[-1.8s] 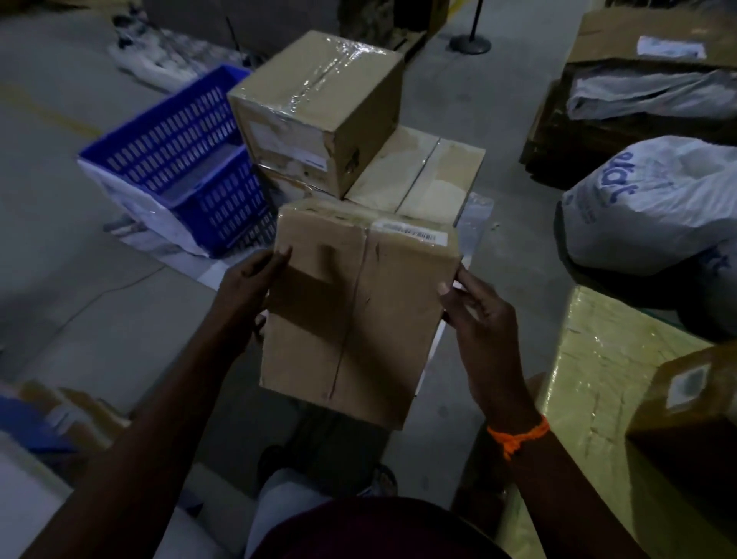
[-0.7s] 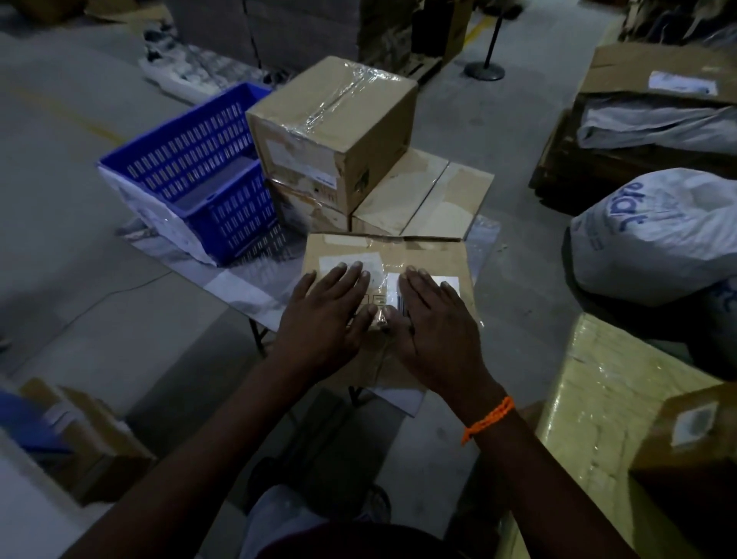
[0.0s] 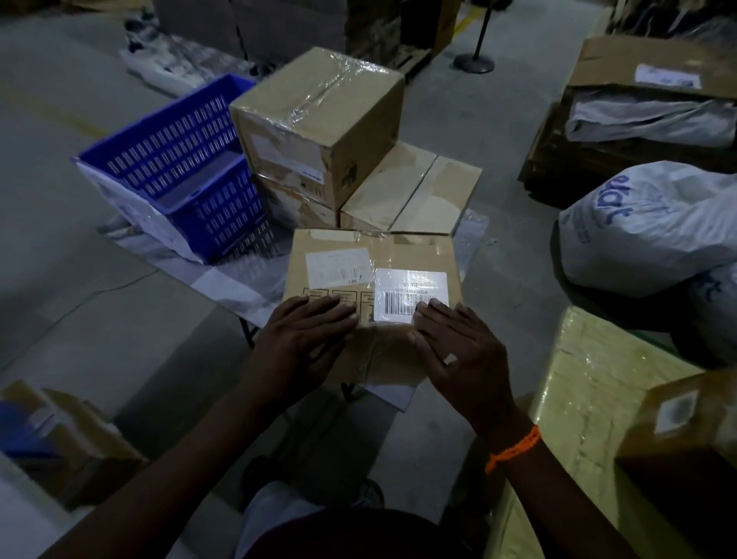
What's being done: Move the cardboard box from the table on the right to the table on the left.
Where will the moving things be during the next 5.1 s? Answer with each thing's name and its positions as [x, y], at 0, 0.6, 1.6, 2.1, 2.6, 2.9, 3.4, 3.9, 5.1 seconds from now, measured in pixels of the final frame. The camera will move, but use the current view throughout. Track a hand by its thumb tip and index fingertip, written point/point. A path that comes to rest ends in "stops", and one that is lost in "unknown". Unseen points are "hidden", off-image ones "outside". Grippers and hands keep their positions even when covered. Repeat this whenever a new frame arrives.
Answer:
tan cardboard box with clear tape: [374, 300] [353, 302] [342, 348] [368, 272] [370, 290] [373, 294] [370, 292] [372, 291] [366, 230]
left hand: [346, 339]/[355, 312] [302, 274]/[294, 260] [287, 353]/[267, 334] [240, 289]/[276, 293] [279, 302]/[282, 297] [295, 293]/[280, 266] [366, 291]/[353, 249] [349, 334]/[355, 307] [283, 264]/[246, 201]
right hand: [416, 332]/[416, 313] [413, 263]/[409, 263] [373, 343]/[377, 319] [427, 337]/[436, 304] [441, 352]/[443, 329] [475, 287]/[474, 263] [387, 284]/[405, 251] [397, 327]/[396, 310] [442, 274]/[467, 229]

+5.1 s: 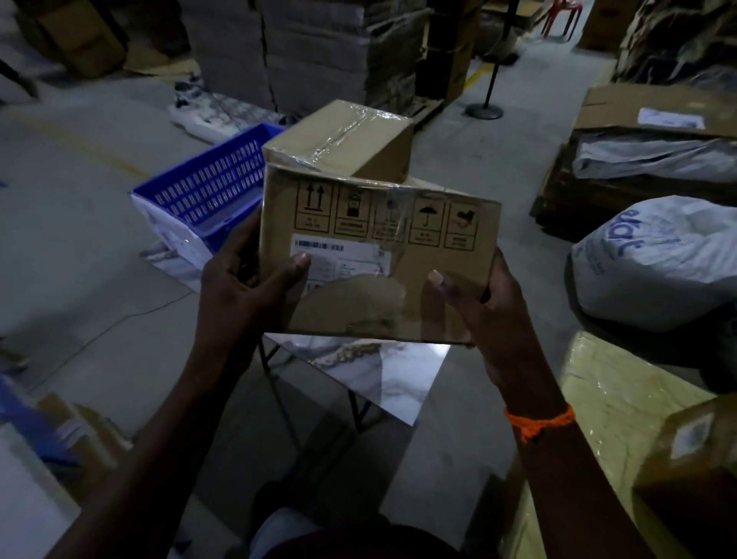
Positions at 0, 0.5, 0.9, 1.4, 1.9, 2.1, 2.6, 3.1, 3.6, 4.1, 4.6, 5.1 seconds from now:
tan cardboard box with clear tape: [378, 256] [460, 223] [454, 184] [427, 185] [423, 182] [425, 182] [422, 188] stops
torn PICO cardboard box: hidden outside outside outside outside outside outside outside outside [631, 381] [345, 327] [337, 333]
left hand: [302, 257]/[275, 211] [391, 214]/[362, 167] [388, 205]/[376, 170] [362, 198]/[363, 156] [355, 191]/[364, 172] [359, 188]/[365, 175] [479, 315]/[487, 312] outside outside [532, 351]/[530, 318] [281, 321]/[281, 292] [282, 320]/[277, 307]
right hand: [434, 273]/[456, 238] [517, 254]/[563, 208] [488, 254]/[533, 204] [458, 254]/[480, 208] [442, 251]/[471, 202] [442, 259]/[466, 233] [507, 332]/[525, 318] outside outside outside [391, 367]/[422, 358] [377, 371]/[397, 369]

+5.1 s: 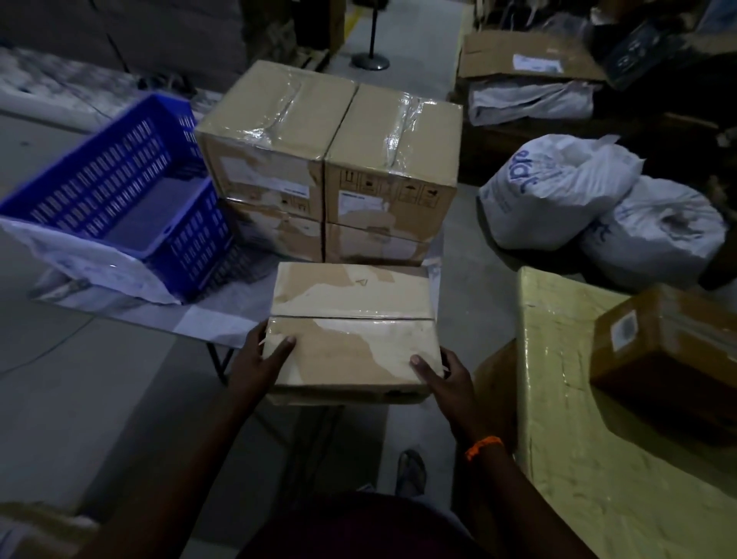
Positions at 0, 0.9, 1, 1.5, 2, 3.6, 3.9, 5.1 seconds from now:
left hand: [296, 335]/[273, 320] [262, 316]/[251, 294] [266, 314]/[254, 293] [219, 305]/[247, 321] [236, 324]/[259, 321] [242, 370]/[264, 368] [249, 372]/[237, 341] [410, 382]/[405, 333]
right hand: [412, 358]/[424, 349] [430, 317]/[429, 302] [422, 320]/[429, 301] [433, 345]/[430, 337] [417, 348]/[425, 330] [469, 363]/[435, 361] [442, 358]/[449, 329] [442, 370]/[429, 383]

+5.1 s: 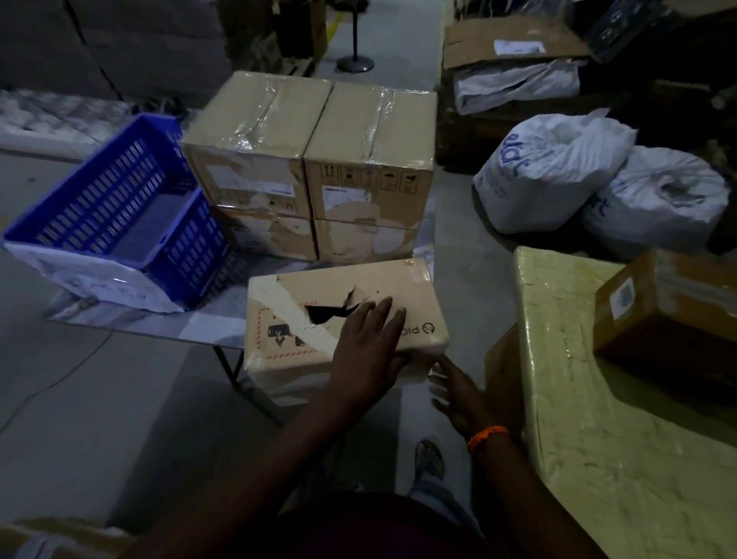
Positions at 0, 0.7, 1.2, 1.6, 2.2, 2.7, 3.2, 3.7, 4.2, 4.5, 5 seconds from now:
torn PICO cardboard box: [343, 323] [295, 353] [310, 320] [364, 271] [358, 299] [329, 318] [327, 356] [331, 340] [353, 296] [351, 305] [353, 290]
left hand: [403, 362]/[394, 316] [358, 382]/[356, 356] [320, 357]/[282, 299] [283, 301]/[285, 300] [301, 297]/[295, 266] [243, 337]/[242, 308] [289, 367]/[279, 351] [270, 324]/[260, 312] [253, 298]/[291, 286] [263, 296]/[285, 294] [313, 330]/[285, 301]
right hand: [437, 350]/[426, 365] [400, 346]/[382, 354] [415, 296]/[394, 303] [461, 292]/[448, 299] [430, 285]/[428, 275] [430, 289]/[407, 297] [363, 351]/[365, 340] [387, 315]/[393, 298] [437, 292]/[423, 291] [438, 293]/[420, 293] [436, 258]/[433, 242]

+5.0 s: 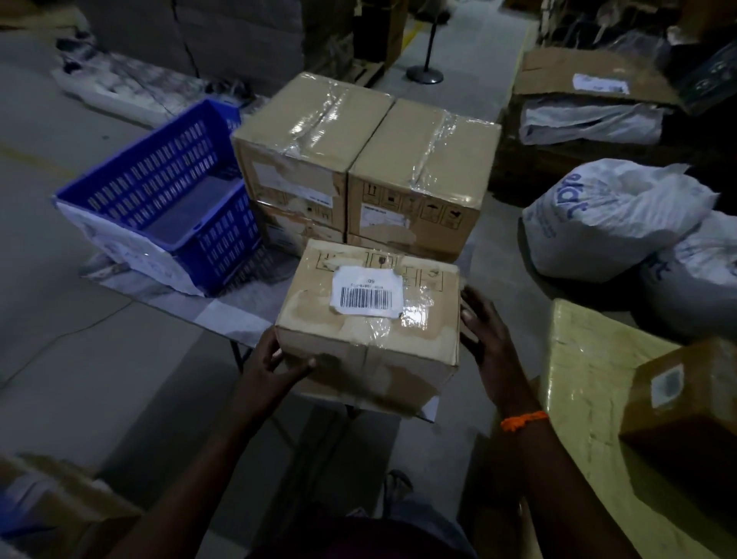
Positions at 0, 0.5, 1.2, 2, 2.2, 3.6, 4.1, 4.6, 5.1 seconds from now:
torn PICO cardboard box: [368, 323] [329, 302] [324, 296] [179, 193] [63, 116] [187, 86] [211, 109] [202, 102] [210, 121]
left hand: [317, 361]/[297, 318] [277, 287]/[286, 291] [257, 321]/[259, 335] [31, 205]/[24, 147] outside [119, 14]/[135, 44] [164, 73]/[165, 79] [144, 76]/[139, 76] [191, 227]/[194, 224]
right hand: [464, 308]/[464, 287] [386, 372]/[392, 345] [383, 256]/[380, 238] [241, 247]/[264, 197] [158, 170]/[178, 121] [209, 55]/[236, 90] [226, 87]/[245, 101] [198, 112]/[243, 112] [225, 245]/[236, 224]

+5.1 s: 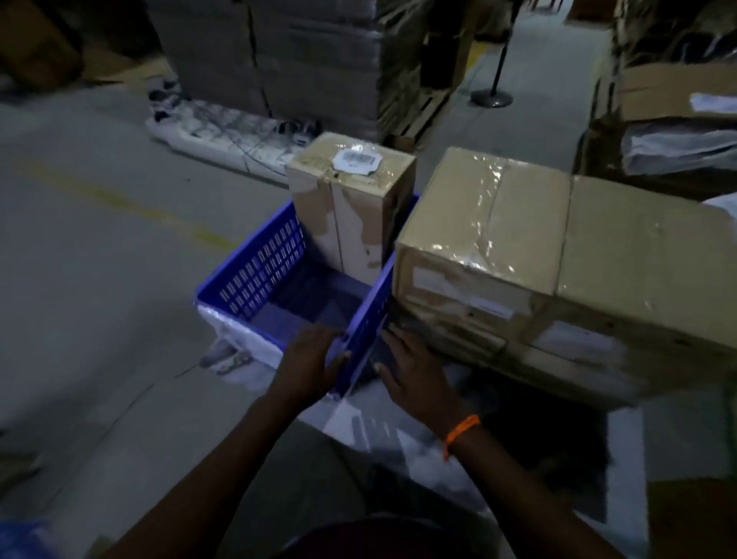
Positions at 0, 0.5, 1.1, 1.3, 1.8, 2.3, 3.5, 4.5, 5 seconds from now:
dark brown cardboard box with hazard label: hidden outside outside outside outside outside [467, 392] [449, 392] [457, 412]
left hand: [350, 351]/[342, 336] outside/[424, 510] outside outside outside outside outside/[410, 525] outside/[424, 518] outside/[399, 505]
right hand: [378, 363]/[386, 333] outside/[483, 510] outside outside outside outside outside/[655, 530] outside/[638, 555] outside/[703, 520]

